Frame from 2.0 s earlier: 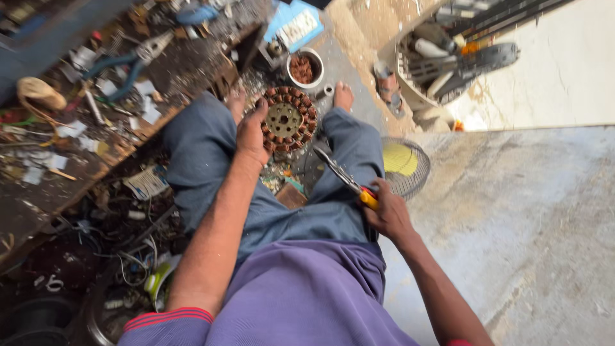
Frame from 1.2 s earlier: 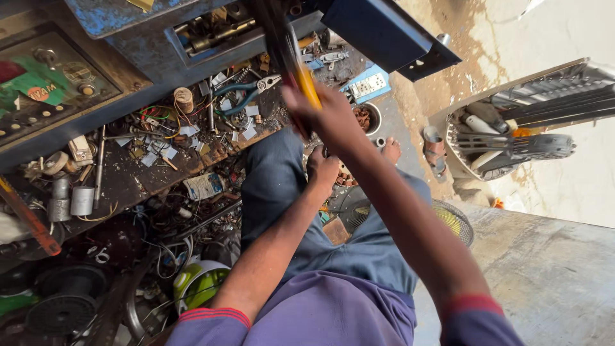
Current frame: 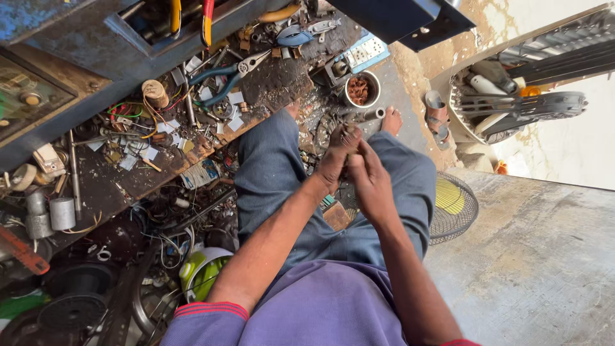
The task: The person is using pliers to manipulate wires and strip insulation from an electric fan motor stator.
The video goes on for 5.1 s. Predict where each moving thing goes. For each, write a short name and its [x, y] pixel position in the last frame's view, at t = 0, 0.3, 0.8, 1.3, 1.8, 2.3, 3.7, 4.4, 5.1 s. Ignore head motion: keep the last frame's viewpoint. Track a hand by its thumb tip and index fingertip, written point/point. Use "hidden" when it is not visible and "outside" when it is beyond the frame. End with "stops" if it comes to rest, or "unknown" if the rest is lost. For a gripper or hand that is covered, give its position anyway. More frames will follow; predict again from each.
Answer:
round fan motor stator with copper coils: [352, 154] [347, 154] [340, 154] [349, 148] [349, 144] [351, 145] [344, 140] [350, 141] [364, 157]
blue handled needle-nose pliers: [233, 74] [233, 74] [255, 83] [400, 196] [364, 203] [376, 208] [365, 207] [364, 209] [357, 218]
left hand: [359, 133]/[359, 126] [338, 133]/[346, 128] [333, 123]/[348, 120] [321, 125]/[357, 126] [329, 126]/[357, 123] [340, 133]/[360, 125] [327, 132]/[348, 119] [336, 134]/[354, 118] [349, 156]/[374, 130]
right hand: [352, 155]/[355, 136] [269, 93]/[259, 54] [268, 88]/[269, 72] [403, 188]/[396, 174] [369, 221]/[359, 224] [384, 222]/[376, 231] [367, 229]/[358, 228] [374, 221]/[366, 232] [372, 223]/[360, 250]

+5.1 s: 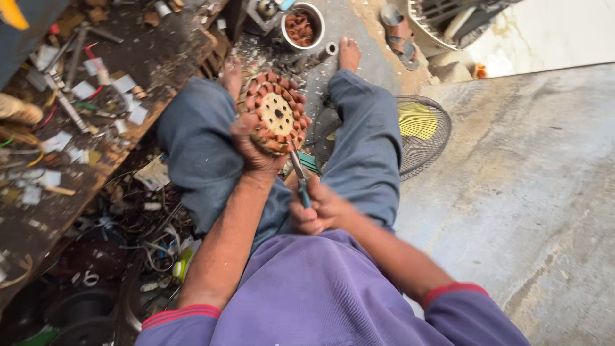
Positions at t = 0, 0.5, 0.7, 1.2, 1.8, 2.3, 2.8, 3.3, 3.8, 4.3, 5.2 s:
round fan motor stator with copper coils: [275, 113] [286, 115] [275, 99] [255, 102] [260, 96] [254, 109] [255, 113] [282, 120] [254, 106] [293, 103] [276, 104]
blue handled needle-nose pliers: [302, 180] [307, 168] [311, 158] [338, 40] [325, 141] [313, 160] [296, 163] [311, 168] [334, 55] [325, 101] [326, 151]
left hand: [251, 117]/[280, 80] [277, 111]/[297, 89] [276, 100]/[268, 79] [223, 76]/[245, 84] [211, 83]/[260, 62] [211, 97]/[255, 77] [210, 107]/[255, 79] [254, 101]/[284, 91] [229, 81]/[241, 70] [313, 105]/[291, 75] [232, 96]/[269, 67]
right hand: [314, 181]/[312, 212] [299, 193]/[299, 195] [310, 174]/[314, 172] [342, 46]/[348, 50] [332, 158]/[326, 164] [323, 173]/[322, 181] [307, 166]/[304, 187] [309, 188]/[314, 195] [350, 69]/[352, 69] [317, 104]/[306, 105] [321, 169]/[317, 167]

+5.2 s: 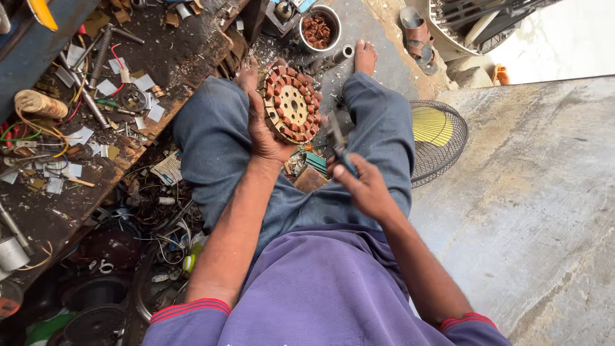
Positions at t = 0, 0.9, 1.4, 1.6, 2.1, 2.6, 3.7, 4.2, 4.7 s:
round fan motor stator with copper coils: [291, 104] [287, 96] [305, 113] [297, 106] [294, 100] [293, 98] [283, 98] [264, 108] [281, 104]
blue handled needle-nose pliers: [341, 151] [308, 168] [308, 183] [313, 165] [322, 165] [337, 153] [326, 160] [346, 155] [318, 165]
left hand: [249, 96]/[285, 67] [289, 100]/[275, 61] [283, 118]/[303, 82] [291, 113]/[313, 88] [303, 128]/[287, 64] [299, 107]/[279, 76] [243, 81]/[280, 60] [222, 94]/[253, 71] [251, 96]/[272, 66]
right hand: [336, 169]/[332, 166] [312, 174]/[309, 192] [326, 185]/[323, 216] [330, 173]/[324, 203] [318, 180]/[318, 193] [338, 163]/[340, 164] [334, 175]/[329, 182] [345, 172]/[334, 176] [323, 177]/[318, 186]

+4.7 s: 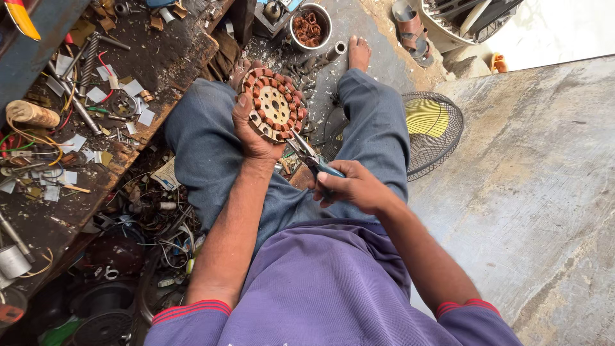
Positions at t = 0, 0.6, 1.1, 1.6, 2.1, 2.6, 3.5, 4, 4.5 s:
round fan motor stator with copper coils: [274, 105] [270, 108] [279, 109] [265, 106] [269, 99] [268, 102] [263, 107] [281, 99] [304, 120]
blue handled needle-nose pliers: [315, 163] [312, 162] [306, 160] [342, 87] [351, 35] [328, 157] [309, 166] [312, 156] [327, 165]
left hand: [243, 98]/[263, 67] [256, 110]/[276, 80] [269, 106]/[279, 71] [259, 83]/[248, 63] [257, 79]/[267, 80] [223, 86]/[268, 66] [224, 99]/[267, 74] [237, 90]/[284, 56] [277, 115]/[281, 83]
right hand: [320, 175]/[316, 185] [311, 173]/[313, 188] [304, 181]/[306, 194] [348, 104]/[355, 99] [366, 50]/[368, 49] [333, 171]/[328, 179] [306, 181]/[306, 200] [330, 167]/[330, 195] [331, 177]/[342, 196]

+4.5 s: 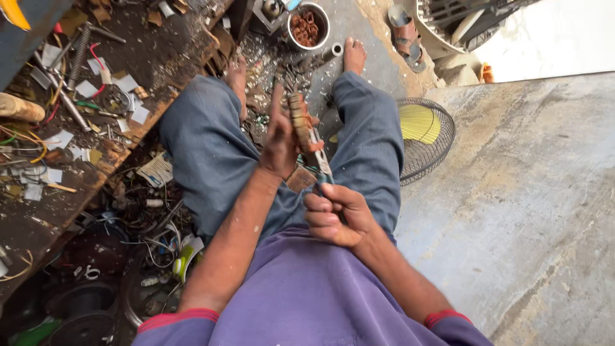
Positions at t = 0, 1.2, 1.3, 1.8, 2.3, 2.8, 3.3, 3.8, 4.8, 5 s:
round fan motor stator with copper coils: [303, 127] [261, 111] [265, 108] [267, 107] [281, 112] [267, 103] [274, 105] [289, 109] [275, 105] [263, 105]
blue handled needle-nose pliers: [325, 173] [371, 136] [357, 103] [348, 60] [318, 160] [313, 169] [301, 173] [313, 170] [347, 167] [357, 113]
small copper wire coil: [315, 147] [359, 116] [344, 86] hidden hidden hidden hidden hidden hidden hidden
small copper wire coil: hidden hidden hidden hidden hidden hidden hidden [301, 155] [330, 141] [347, 94]
left hand: [276, 122]/[281, 89] [257, 94]/[241, 63] [238, 87]/[263, 86] [235, 87]/[265, 86] [238, 100]/[285, 70] [246, 101]/[265, 71] [274, 118]/[264, 69] [289, 122]/[282, 67] [283, 104]/[253, 68] [248, 83]/[260, 84]
right hand: [329, 185]/[338, 204] [369, 152]/[379, 152] [358, 117]/[371, 113] [352, 70]/[359, 73] [319, 189]/[317, 183] [311, 189]/[302, 182] [309, 180]/[300, 210] [311, 177]/[304, 195] [348, 177]/[350, 180] [358, 124]/[368, 124]

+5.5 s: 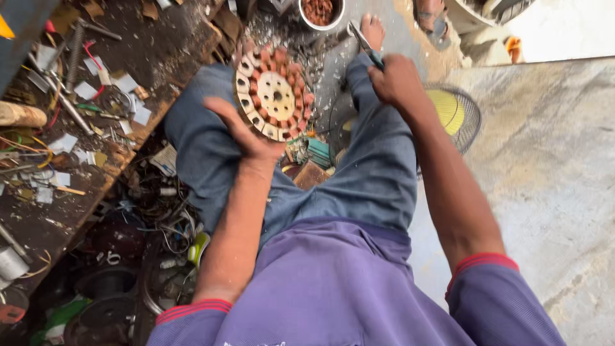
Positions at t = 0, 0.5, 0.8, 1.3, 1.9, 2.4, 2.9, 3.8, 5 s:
round fan motor stator with copper coils: [274, 94] [277, 95] [270, 97] [270, 103] [267, 97] [268, 99] [266, 102] [272, 110] [293, 125]
blue handled needle-nose pliers: [371, 53] [350, 148] [319, 161] [303, 165] [321, 149] [310, 152] [314, 151] [301, 157] [323, 186]
left hand: [216, 93]/[268, 57] [235, 87]/[273, 58] [231, 94]/[271, 61] [230, 96]/[267, 60] [226, 96]/[259, 64] [227, 92]/[263, 64] [221, 96]/[262, 66] [230, 95]/[259, 78] [242, 102]/[295, 85]
right hand: [372, 64]/[384, 68] [339, 168]/[338, 175] [312, 180]/[314, 177] [297, 178]/[305, 181] [314, 167]/[320, 159] [305, 168]/[307, 170] [303, 164]/[308, 173] [296, 170]/[310, 177] [339, 185]/[342, 211]

